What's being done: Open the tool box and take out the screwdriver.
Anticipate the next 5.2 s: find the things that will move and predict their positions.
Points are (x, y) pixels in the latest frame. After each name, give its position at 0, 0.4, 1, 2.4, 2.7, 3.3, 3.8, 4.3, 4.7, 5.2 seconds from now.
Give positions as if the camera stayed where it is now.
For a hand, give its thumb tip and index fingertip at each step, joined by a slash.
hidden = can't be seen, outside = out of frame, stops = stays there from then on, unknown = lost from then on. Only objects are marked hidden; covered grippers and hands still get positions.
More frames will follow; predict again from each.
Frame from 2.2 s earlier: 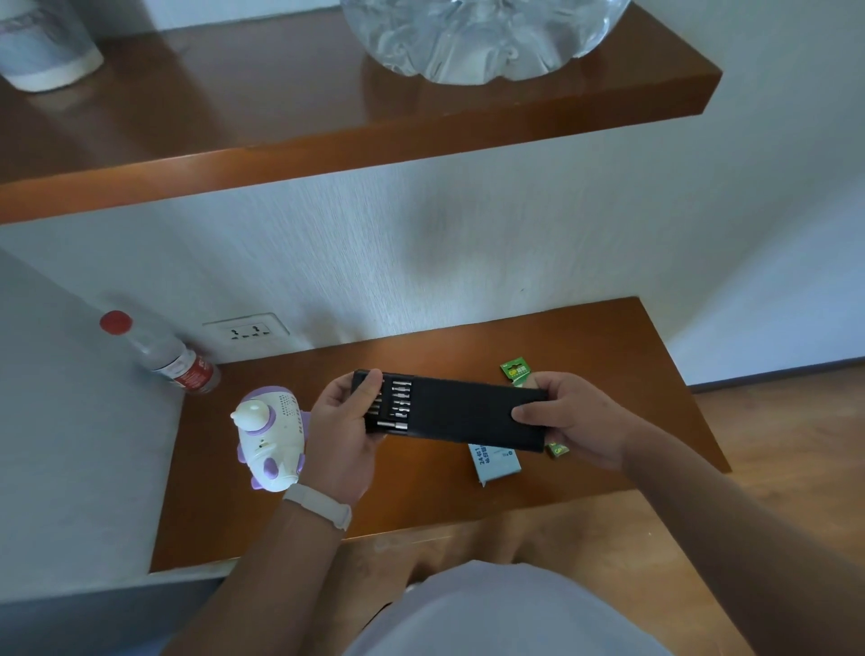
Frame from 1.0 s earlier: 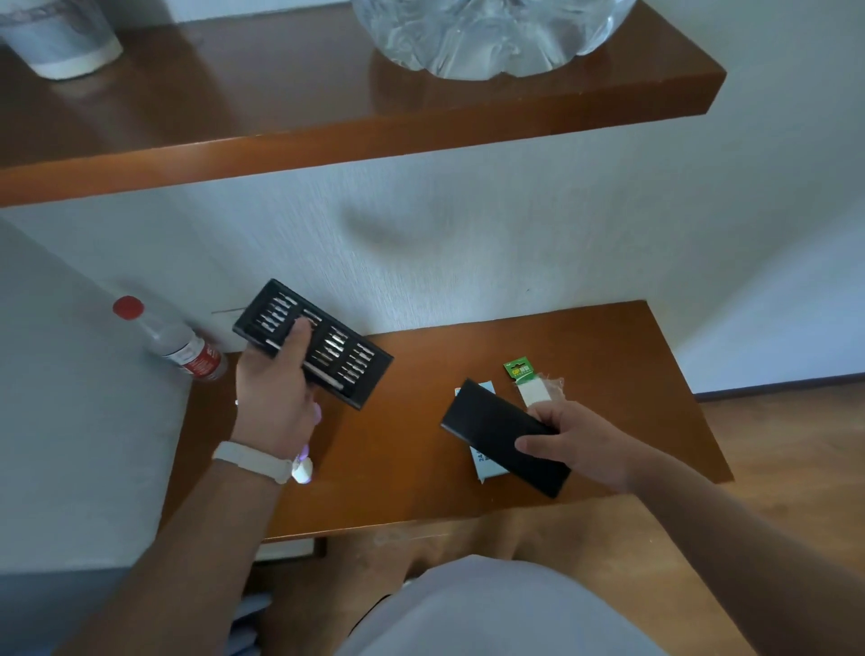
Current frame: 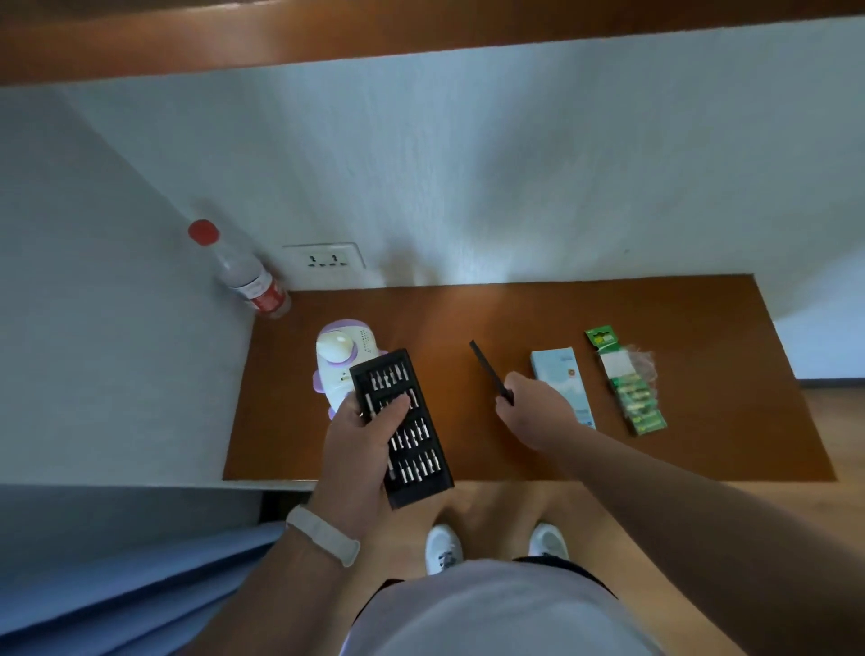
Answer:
black screwdriver bit tray: (403, 427) (388, 432) (478, 387) (672, 417) (678, 428) (659, 426) (653, 433) (648, 427) (648, 433) (636, 428)
black tool box cover: (492, 373) (498, 372) (526, 362) stops
silver screwdriver handle: (378, 433) (364, 433) (455, 392) (645, 411) (649, 421) (631, 418) (625, 424) (621, 417) (621, 422) (611, 419)
left hand: (407, 399)/(402, 387) (393, 408)/(391, 395) (476, 371)/(478, 345) (663, 405)/(684, 361) (668, 419)/(702, 377) (651, 418)/(675, 379) (645, 423)/(671, 386) (640, 414)/(662, 378) (641, 421)/(660, 382) (626, 418)/(642, 381)
right hand: (498, 394)/(506, 401) (489, 399)/(498, 391) (518, 356)/(519, 351) (696, 394)/(670, 378) (690, 403)/(669, 402) (685, 406)/(666, 398) (671, 409)/(666, 399) (667, 406)/(658, 404) (664, 404)/(656, 401) (661, 411)/(651, 406)

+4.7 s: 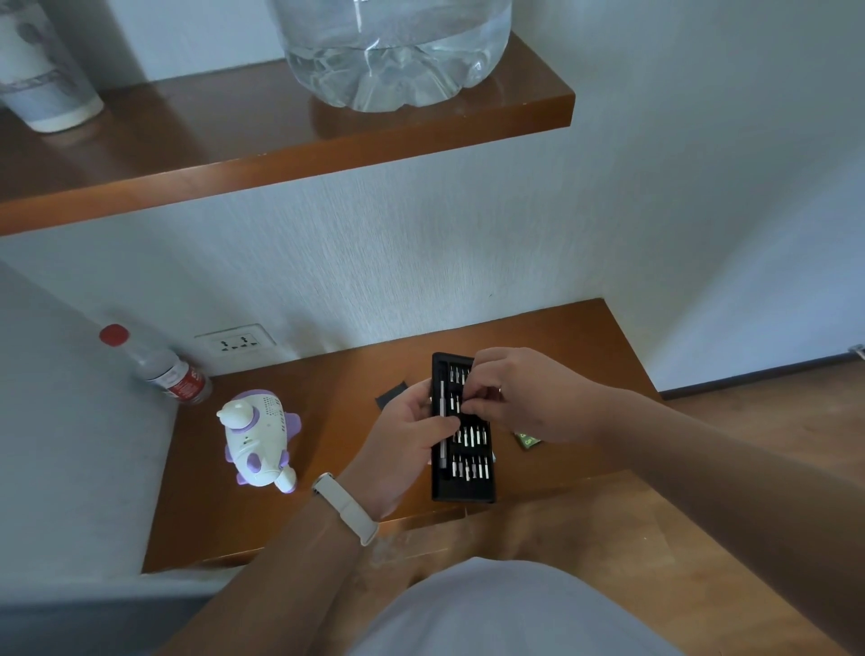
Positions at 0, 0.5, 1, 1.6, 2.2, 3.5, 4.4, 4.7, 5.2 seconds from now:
black screwdriver bit tray: (464, 429) (456, 428) (452, 433) (438, 425) (438, 425) (465, 413) (465, 415) (456, 413) (411, 430)
silver screwdriver handle: (442, 425) (436, 424) (431, 430) (414, 424) (414, 424) (443, 431) (442, 428) (434, 426) (359, 435)
small metal screwdriver bit: hidden hidden (455, 408) (476, 408) hidden hidden hidden hidden hidden
left hand: (456, 420)/(466, 387) (445, 421)/(456, 390) (439, 426)/(451, 395) (424, 420)/(435, 385) (424, 421)/(432, 386) (448, 395)/(434, 376) (449, 403)/(434, 392) (432, 405)/(432, 394) (354, 416)/(362, 408)
right hand: (463, 402)/(464, 403) (459, 408)/(460, 407) (460, 401)/(457, 410) (482, 419)/(463, 401) (462, 397)/(436, 413) (460, 388)/(449, 392) (462, 392)/(452, 395) (452, 395)/(441, 396) (409, 413)/(407, 428)

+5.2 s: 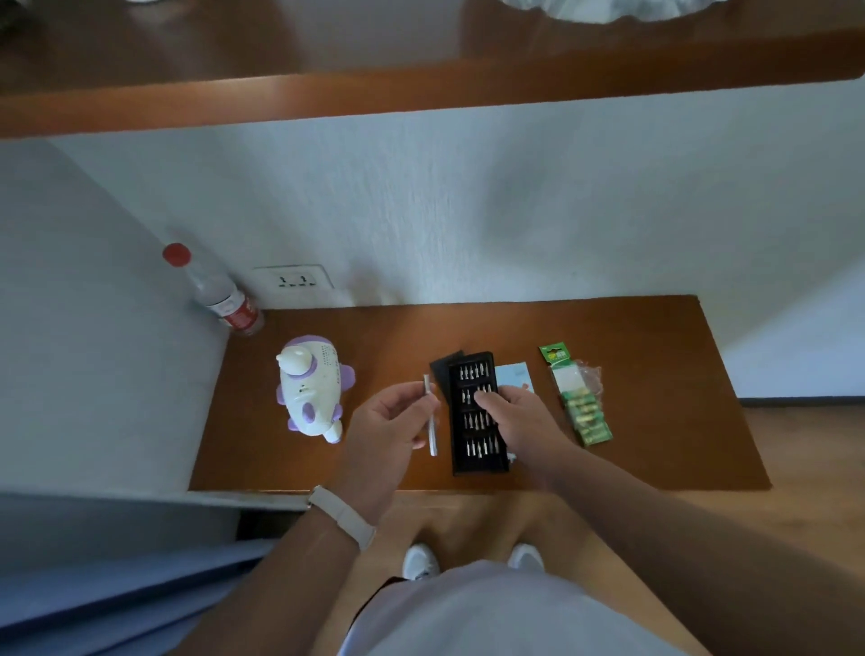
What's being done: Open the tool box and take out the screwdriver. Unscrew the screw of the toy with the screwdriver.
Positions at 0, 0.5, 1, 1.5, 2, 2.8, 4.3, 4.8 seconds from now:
black screwdriver bit tray: (477, 413) (420, 415) (415, 416) (407, 404) stops
silver screwdriver handle: (431, 415) (357, 447) (353, 454) (371, 450) (441, 444) (519, 424) (553, 434) (552, 444)
small metal screwdriver bit: hidden hidden hidden hidden (462, 434) (549, 402) (576, 399) (565, 424)
left hand: (428, 393)/(437, 386) (357, 428)/(364, 420) (352, 437)/(360, 427) (370, 430)/(379, 423) (439, 415)/(451, 412) (522, 399)/(529, 395) (557, 413)/(573, 416) (552, 433)/(570, 436)
right hand: (477, 394)/(472, 409) (414, 399)/(418, 414) (413, 404)/(425, 419) (438, 417)/(421, 414) (469, 436)/(472, 402) (544, 403)/(561, 409) (579, 386)/(571, 396) (566, 407)/(566, 416)

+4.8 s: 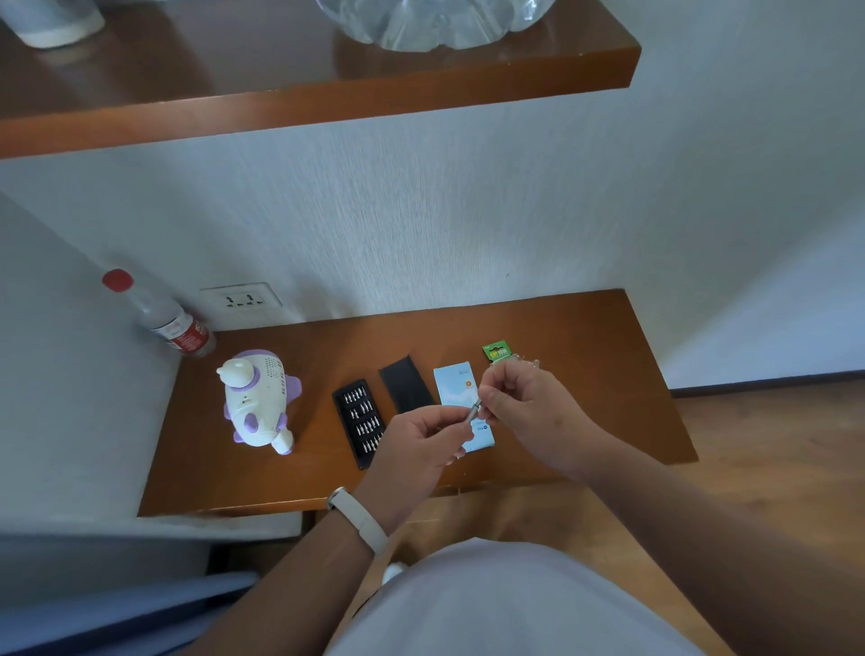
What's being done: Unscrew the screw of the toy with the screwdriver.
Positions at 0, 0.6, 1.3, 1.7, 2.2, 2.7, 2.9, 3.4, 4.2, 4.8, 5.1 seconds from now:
silver screwdriver handle: (466, 423) (475, 423) (475, 444) (407, 413) (244, 406) (243, 394) (263, 379) (273, 373) (174, 342) (197, 292) (229, 324)
small metal screwdriver bit: (478, 404) (487, 409) (478, 397) (380, 378) (233, 390) (227, 372) (248, 357) (259, 346) (159, 301) (163, 249) (176, 313)
white and purple toy: (257, 399) (257, 399) (257, 399) (257, 399) (257, 399) (257, 399) (258, 399) (269, 401) (196, 363) (171, 320) (175, 316)
left hand: (468, 413)/(481, 414) (469, 412)/(483, 411) (473, 414)/(484, 414) (397, 388)/(399, 395) (256, 401)/(245, 412) (218, 403)/(212, 399) (236, 403)/(222, 393) (250, 398)/(257, 389) (142, 353)/(209, 346) (109, 315)/(159, 285) (135, 313)/(157, 287)
right hand: (479, 389)/(478, 397) (490, 396)/(487, 405) (483, 393)/(476, 388) (421, 402)/(415, 416) (244, 421)/(244, 431) (249, 397)/(232, 408) (265, 383)/(252, 393) (273, 373)/(259, 377) (178, 338)/(161, 351) (199, 301)/(198, 323) (231, 325)/(204, 339)

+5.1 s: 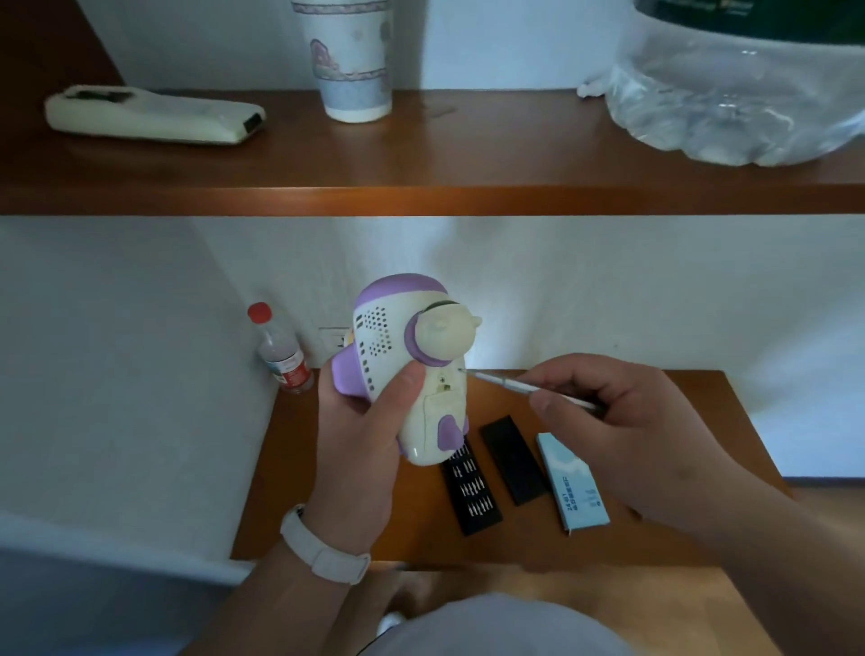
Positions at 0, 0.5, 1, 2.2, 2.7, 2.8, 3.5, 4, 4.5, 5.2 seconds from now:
silver screwdriver handle: (537, 392) (567, 400) (563, 396) (577, 398) (608, 403) (613, 403) (642, 396) (623, 376) (601, 370) (604, 365)
small metal screwdriver bit: (477, 375) (501, 384) (500, 383) (520, 395) (553, 402) (561, 402) (586, 397) (569, 375) (551, 367) (552, 363)
white and purple toy: (411, 368) (428, 363) (431, 361) (457, 373) (484, 378) (493, 380) (512, 376) (501, 356) (490, 350) (490, 343)
left hand: (417, 367)/(392, 337) (454, 366)/(390, 338) (454, 367)/(389, 336) (492, 379)/(418, 337) (522, 388)/(451, 344) (532, 391)/(462, 347) (555, 385)/(483, 340) (541, 366)/(472, 318) (528, 356)/(463, 315) (528, 352)/(462, 311)
right hand: (532, 393)/(514, 404) (557, 406)/(535, 403) (555, 403)/(534, 414) (556, 392)/(582, 415) (586, 398)/(606, 413) (589, 401)/(612, 411) (604, 388)/(654, 412) (588, 360)/(632, 392) (572, 369)/(596, 365) (582, 369)/(599, 364)

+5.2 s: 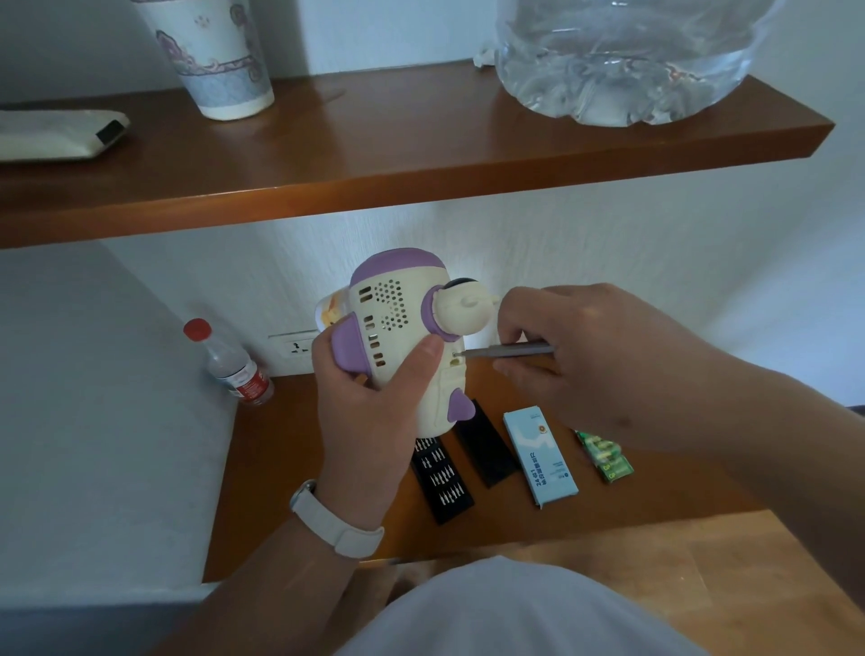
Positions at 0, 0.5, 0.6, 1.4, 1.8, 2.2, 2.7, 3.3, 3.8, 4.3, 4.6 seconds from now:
silver screwdriver handle: (514, 350) (504, 356) (501, 356) (530, 374) (536, 389) (553, 403) (498, 416) (426, 416) (432, 443) (480, 486) (434, 496)
small metal screwdriver bit: (462, 354) (451, 363) (447, 364) (474, 376) (482, 391) (494, 405) (439, 422) (374, 423) (403, 431) (474, 448) (437, 461)
white and purple toy: (404, 339) (392, 351) (389, 351) (413, 359) (423, 375) (431, 385) (379, 403) (324, 409) (315, 417) (331, 445) (296, 461)
left hand: (434, 347)/(369, 310) (422, 355)/(354, 317) (420, 355)/(353, 317) (445, 367)/(377, 326) (456, 386)/(387, 339) (464, 396)/(393, 351) (403, 406)/(334, 366) (340, 411)/(283, 376) (319, 410)/(298, 389) (327, 433)/(319, 420) (294, 443)/(290, 432)
right hand: (493, 357)/(508, 350) (472, 355)/(506, 367) (473, 355)/(498, 358) (493, 375)/(529, 382) (513, 387)/(540, 388) (523, 393)/(566, 411) (465, 420)/(502, 418) (396, 414)/(420, 411) (445, 445)/(439, 468) (475, 477)/(476, 497) (429, 490)/(433, 504)

